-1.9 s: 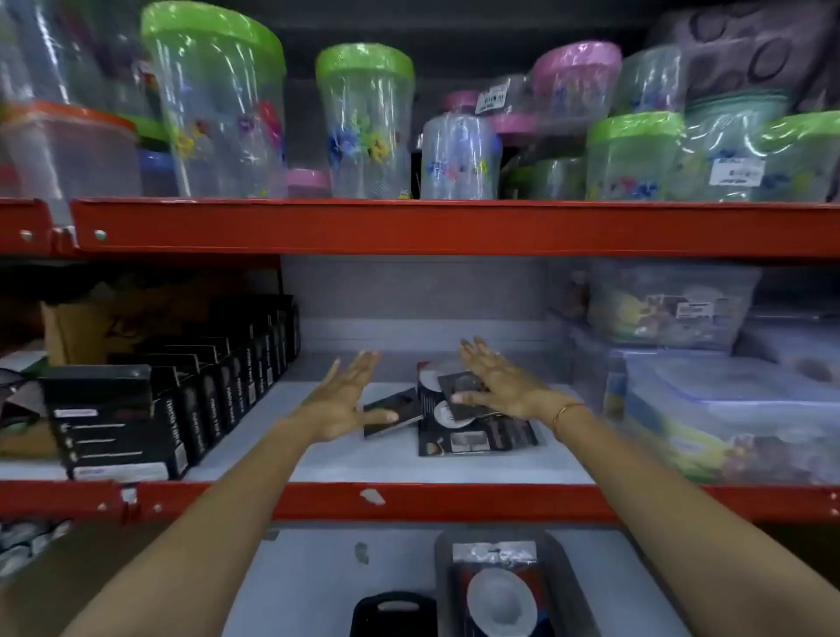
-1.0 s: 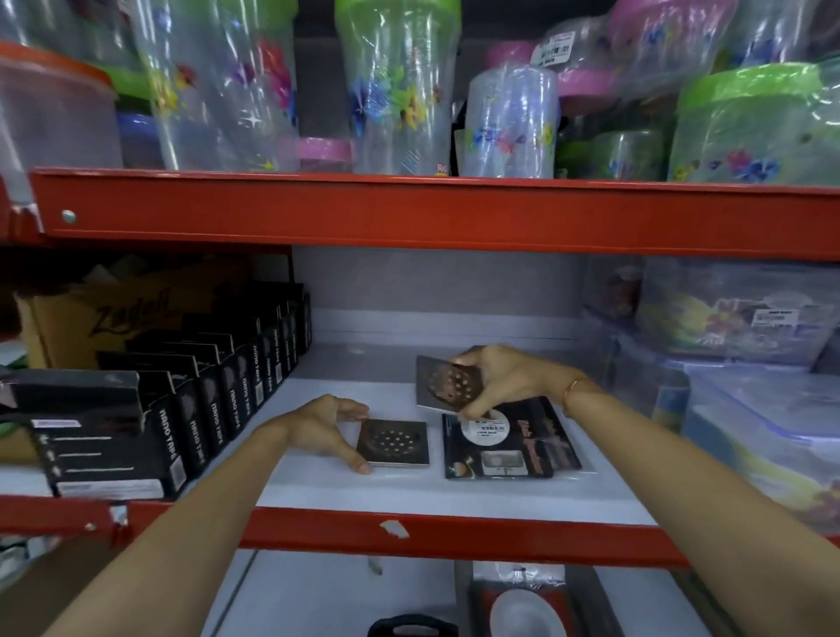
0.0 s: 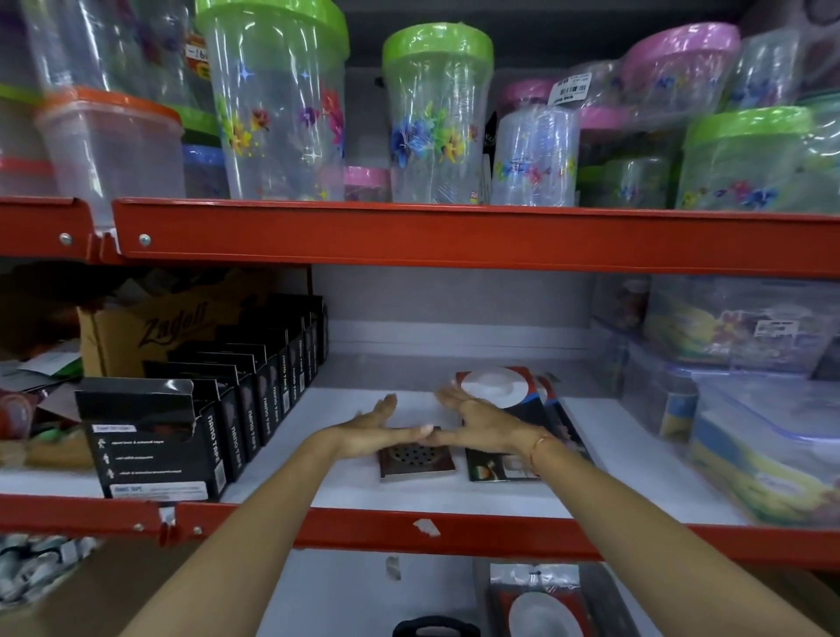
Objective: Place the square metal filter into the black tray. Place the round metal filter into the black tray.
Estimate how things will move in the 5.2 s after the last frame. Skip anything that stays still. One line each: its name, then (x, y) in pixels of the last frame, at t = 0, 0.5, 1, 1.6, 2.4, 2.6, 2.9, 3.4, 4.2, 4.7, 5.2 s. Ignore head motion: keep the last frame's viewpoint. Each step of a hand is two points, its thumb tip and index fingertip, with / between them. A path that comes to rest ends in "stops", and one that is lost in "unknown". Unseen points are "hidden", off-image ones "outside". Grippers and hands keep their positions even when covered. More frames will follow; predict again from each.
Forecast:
square metal drain filter: (416, 457) (416, 457) (416, 457) (416, 457) (414, 455) (415, 457) (437, 454) outside outside outside outside
packaged white sink strainers: (505, 420) (505, 425) (525, 421) (527, 414) stops
left hand: (431, 430)/(396, 396) (500, 399)/(474, 392) (520, 419)/(485, 388) (438, 438)/(414, 397) (375, 484)/(365, 449) (373, 483)/(364, 445) (366, 485)/(361, 453) (369, 493)/(359, 465) (365, 486)/(367, 443) (365, 484)/(367, 443) (364, 488)/(360, 456)
right hand: (422, 440)/(435, 388) (527, 421)/(543, 391) (541, 418)/(559, 388) (487, 441)/(497, 393) (423, 482)/(415, 422) (421, 482)/(415, 424) (434, 481)/(436, 417) outside/(443, 593) outside outside/(431, 628) (423, 572)/(415, 533)

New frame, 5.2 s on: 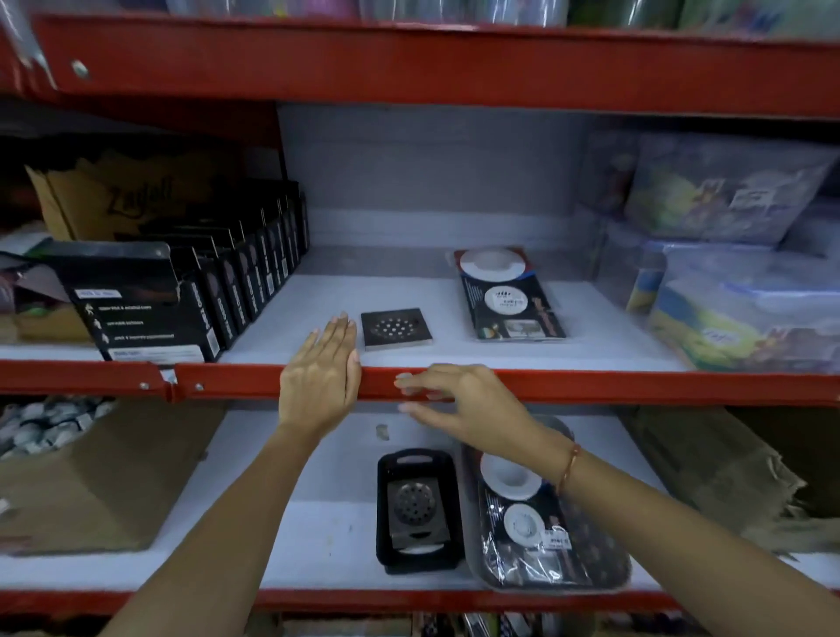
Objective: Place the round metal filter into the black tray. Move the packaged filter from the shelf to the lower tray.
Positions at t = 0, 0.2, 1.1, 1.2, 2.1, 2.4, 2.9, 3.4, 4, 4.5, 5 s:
square metal drain filter: (395, 327) (390, 324) (411, 326) (421, 333) (423, 494) (412, 521) (414, 519) stops
packaged white sink strainers: (505, 294) (505, 294) (505, 294) (505, 294) (505, 294) (505, 294) (505, 294) (505, 294) (505, 294) (510, 296) (553, 439)
left hand: (350, 348)/(345, 323) (351, 346)/(343, 324) (346, 349)/(345, 325) (347, 353)/(343, 329) (344, 350)/(343, 324) (345, 346)/(349, 313) (345, 344)/(347, 314) (360, 341)/(348, 323) (465, 285)/(450, 289) (472, 279)/(467, 279) (501, 427)/(496, 417)
right hand: (404, 405)/(397, 379) (403, 333)/(396, 315) (411, 347)/(417, 302) (422, 360)/(423, 307) (434, 536)/(424, 457) (426, 555)/(412, 483) (417, 531)/(408, 468) (459, 379)/(454, 360) (561, 282)/(559, 281) (560, 284)/(555, 278) (635, 426)/(625, 408)

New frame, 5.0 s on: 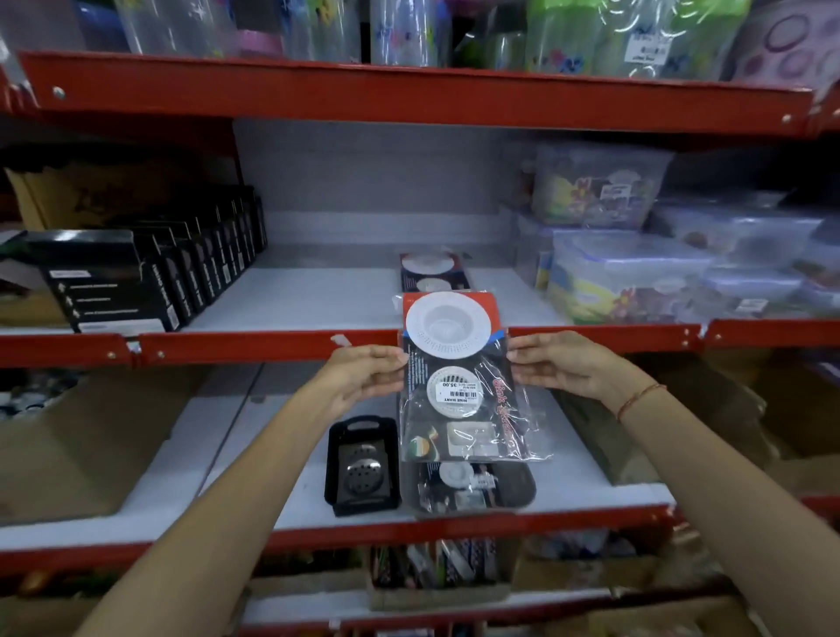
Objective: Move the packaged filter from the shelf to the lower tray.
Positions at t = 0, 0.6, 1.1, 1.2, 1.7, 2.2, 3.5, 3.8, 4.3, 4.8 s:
packaged white sink strainers: (455, 378) (470, 472) (465, 478) (466, 478) (462, 477) (463, 465) stops
packaged white sink strainers: (433, 274) (433, 274) (433, 274) (433, 274) (433, 274) (433, 274) (438, 283) (442, 284) (466, 240) (473, 345)
left hand: (406, 363)/(405, 358) (419, 468)/(418, 458) (420, 470)/(422, 462) (421, 466)/(423, 462) (418, 466)/(420, 460) (434, 436)/(437, 433) (402, 284)/(396, 280) (401, 281)/(403, 277) (403, 240)/(407, 238) (410, 355)/(416, 352)
right hand: (510, 360)/(504, 347) (528, 464)/(519, 454) (517, 460)/(505, 451) (513, 456)/(506, 451) (514, 452)/(504, 449) (499, 428)/(494, 418) (468, 287)/(474, 289) (476, 292)/(477, 280) (512, 269)/(509, 249) (521, 378)/(517, 357)

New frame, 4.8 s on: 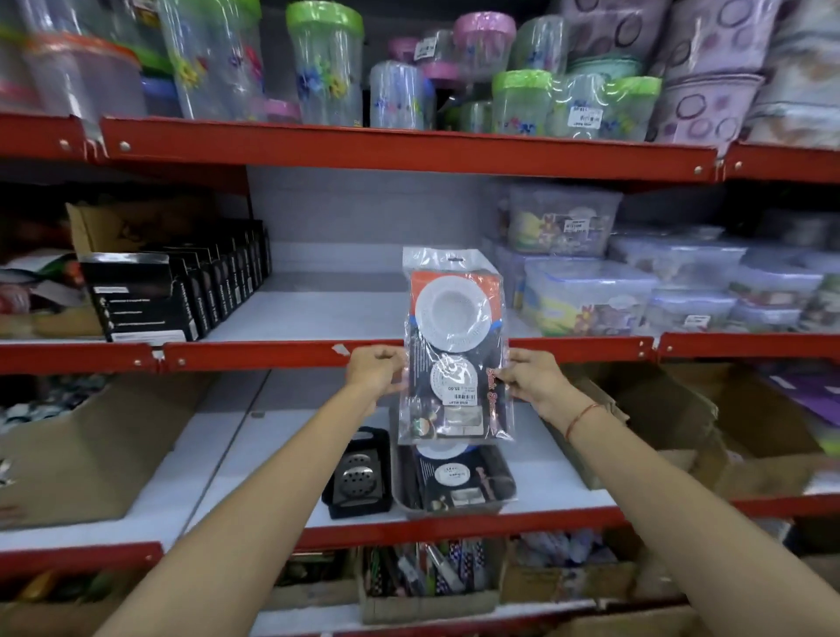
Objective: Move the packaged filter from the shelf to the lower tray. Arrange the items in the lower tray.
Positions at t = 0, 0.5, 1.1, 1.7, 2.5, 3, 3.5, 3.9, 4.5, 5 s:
packaged white sink strainers: (454, 349) (458, 463) (456, 452) (455, 450) (455, 450) (455, 450) (450, 448) (448, 455) (443, 441) (444, 439)
grey plastic tray: (453, 462) (453, 462) (453, 462) (453, 462) (453, 462) (453, 462) (453, 462) (448, 457) (444, 444) (445, 443)
left hand: (401, 359)/(406, 356) (413, 473)/(416, 470) (419, 452)/(423, 450) (363, 480)/(359, 457) (342, 495)/(347, 459) (360, 476)/(354, 444) (450, 482)/(439, 445) (445, 507)/(447, 468) (443, 489)/(438, 456) (440, 488)/(433, 457)
right hand: (494, 378)/(491, 360) (500, 488)/(492, 470) (488, 455)/(486, 449) (381, 448)/(380, 440) (377, 496)/(365, 454) (368, 482)/(362, 438) (448, 471)/(453, 441) (466, 508)/(455, 465) (458, 486)/(447, 453) (450, 469)/(444, 461)

